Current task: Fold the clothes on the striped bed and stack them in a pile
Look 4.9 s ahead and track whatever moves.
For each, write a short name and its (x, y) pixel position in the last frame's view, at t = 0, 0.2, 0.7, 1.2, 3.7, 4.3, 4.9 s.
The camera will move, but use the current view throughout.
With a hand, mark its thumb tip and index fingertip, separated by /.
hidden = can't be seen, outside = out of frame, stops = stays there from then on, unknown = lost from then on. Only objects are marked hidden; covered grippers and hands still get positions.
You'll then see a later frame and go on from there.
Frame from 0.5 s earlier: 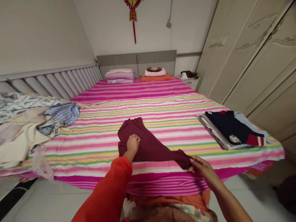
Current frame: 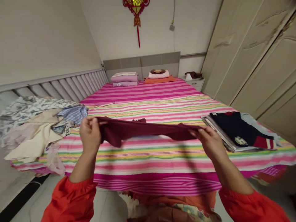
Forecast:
maroon short-sleeved T-shirt: (143, 129) (136, 110) (150, 118) (157, 131) (155, 125) (156, 130) (156, 130)
left hand: (96, 118)/(94, 120) (43, 96)/(47, 99) (79, 67)/(83, 69) (135, 118)/(133, 116) (134, 138)/(131, 144) (154, 144)/(155, 139) (153, 135)/(154, 130)
right hand: (196, 128)/(197, 128) (214, 99)/(215, 98) (221, 67)/(215, 64) (179, 122)/(179, 121) (183, 140)/(188, 147) (166, 144)/(164, 138) (163, 136)/(161, 130)

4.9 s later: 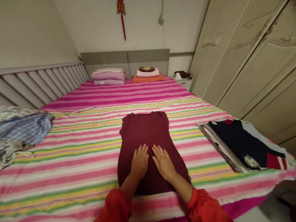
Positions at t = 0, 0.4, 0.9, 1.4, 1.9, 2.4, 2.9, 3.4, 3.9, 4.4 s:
left hand: (144, 154)/(145, 146) (134, 144)/(134, 138) (128, 133)/(129, 130) (129, 122)/(124, 119) (113, 121)/(109, 121) (139, 130)/(139, 123) (135, 131)/(135, 126) (137, 133)/(136, 127) stops
right hand: (156, 155)/(153, 147) (163, 141)/(162, 135) (160, 135)/(160, 130) (160, 135)/(160, 130) (160, 135)/(160, 130) (160, 135)/(160, 130) (160, 135)/(159, 130) (167, 117)/(168, 115) (165, 113)/(166, 113) (170, 112)/(171, 112)

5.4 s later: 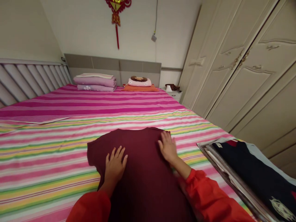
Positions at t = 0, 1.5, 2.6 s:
right hand: (157, 142)/(158, 135) (169, 176)/(167, 165) (175, 173)/(174, 162)

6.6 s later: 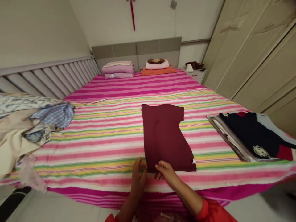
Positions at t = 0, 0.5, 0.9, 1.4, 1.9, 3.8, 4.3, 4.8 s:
maroon short-sleeved T-shirt: (164, 135) (163, 136) (163, 135) (162, 134) (162, 134) (155, 135) (158, 132) (157, 132)
left hand: (146, 169)/(143, 158) (146, 175)/(147, 166) (148, 162)/(150, 157) (157, 171)/(162, 163) (156, 165)/(160, 155) (161, 115)/(159, 110) (161, 113)/(162, 110) (160, 106)/(160, 107)
right hand: (153, 163)/(158, 167) (151, 163)/(158, 167) (152, 157)/(150, 153) (147, 137)/(146, 131) (177, 157)/(177, 147) unknown

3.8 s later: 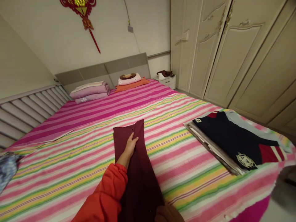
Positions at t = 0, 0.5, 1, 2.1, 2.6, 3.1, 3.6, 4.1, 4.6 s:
left hand: (137, 137)/(134, 131) (136, 135)/(137, 130) (136, 125)/(135, 126) (132, 130)/(124, 127) (132, 134)/(131, 126) (145, 129)/(143, 125) (151, 152)/(151, 143) (165, 214)/(167, 190) outside

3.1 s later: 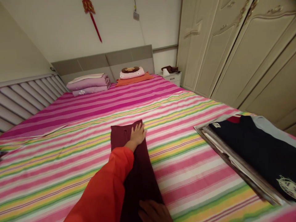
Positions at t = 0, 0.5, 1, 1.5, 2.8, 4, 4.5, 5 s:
maroon short-sleeved T-shirt: (136, 165) (136, 165) (136, 165) (136, 165) (141, 221) (136, 181) (135, 178) (135, 178)
left hand: (147, 130)/(145, 124) (154, 158)/(155, 147) outside/(174, 210) outside outside (115, 182)/(121, 179) (133, 200)/(136, 181) (119, 195)/(120, 178)

